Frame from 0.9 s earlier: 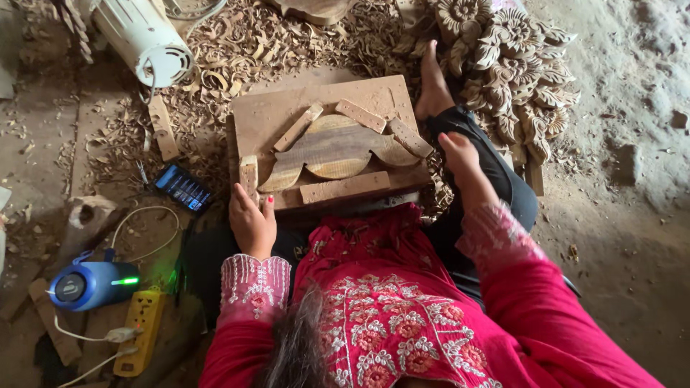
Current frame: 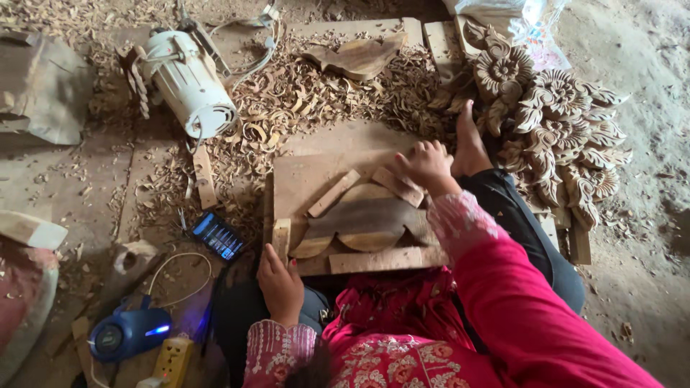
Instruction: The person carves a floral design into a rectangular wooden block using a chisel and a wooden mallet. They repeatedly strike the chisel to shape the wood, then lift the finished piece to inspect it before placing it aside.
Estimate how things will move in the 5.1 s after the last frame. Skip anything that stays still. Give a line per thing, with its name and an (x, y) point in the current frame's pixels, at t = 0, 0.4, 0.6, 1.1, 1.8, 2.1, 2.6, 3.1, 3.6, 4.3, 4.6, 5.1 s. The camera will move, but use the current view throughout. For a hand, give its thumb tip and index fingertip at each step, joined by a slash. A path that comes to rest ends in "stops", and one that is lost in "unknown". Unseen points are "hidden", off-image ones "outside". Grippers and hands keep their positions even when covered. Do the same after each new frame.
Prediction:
left hand: (292, 260)/(266, 243) (290, 262)/(265, 246) (291, 262)/(267, 248) (295, 256)/(269, 246) (300, 251)/(273, 241) (296, 249)/(271, 240) (308, 254)/(279, 240) (312, 254)/(282, 239) (310, 256)/(283, 240) (299, 248)/(275, 239) (296, 247)/(274, 241) (294, 245)/(273, 238)
right hand: (397, 158)/(415, 147) (432, 187)/(447, 167) (434, 228)/(453, 212) (439, 226)/(456, 215) (440, 219)/(455, 207) (492, 276)/(494, 250) (527, 288)/(533, 278) (543, 268)/(543, 264) (577, 270)/(565, 268) (531, 307)/(530, 300) (526, 324)/(533, 308) (532, 329)/(548, 315)

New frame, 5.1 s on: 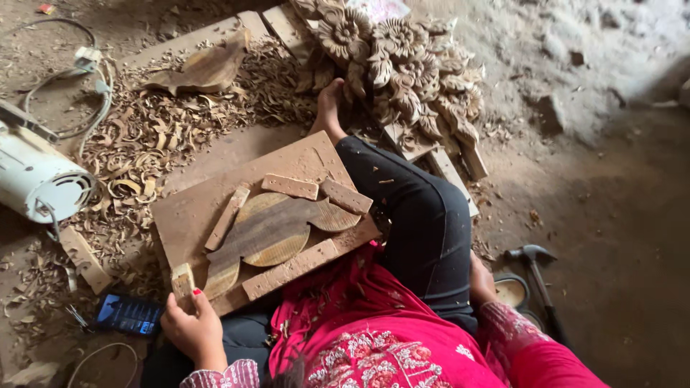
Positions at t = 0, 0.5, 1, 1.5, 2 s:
wooden mallet: hidden (469, 219) (449, 231) (453, 227) (436, 230)
right hand: (457, 266)/(465, 248) (464, 250)/(493, 218) (439, 256)/(472, 229) (444, 255)/(480, 226) (432, 254)/(463, 227)

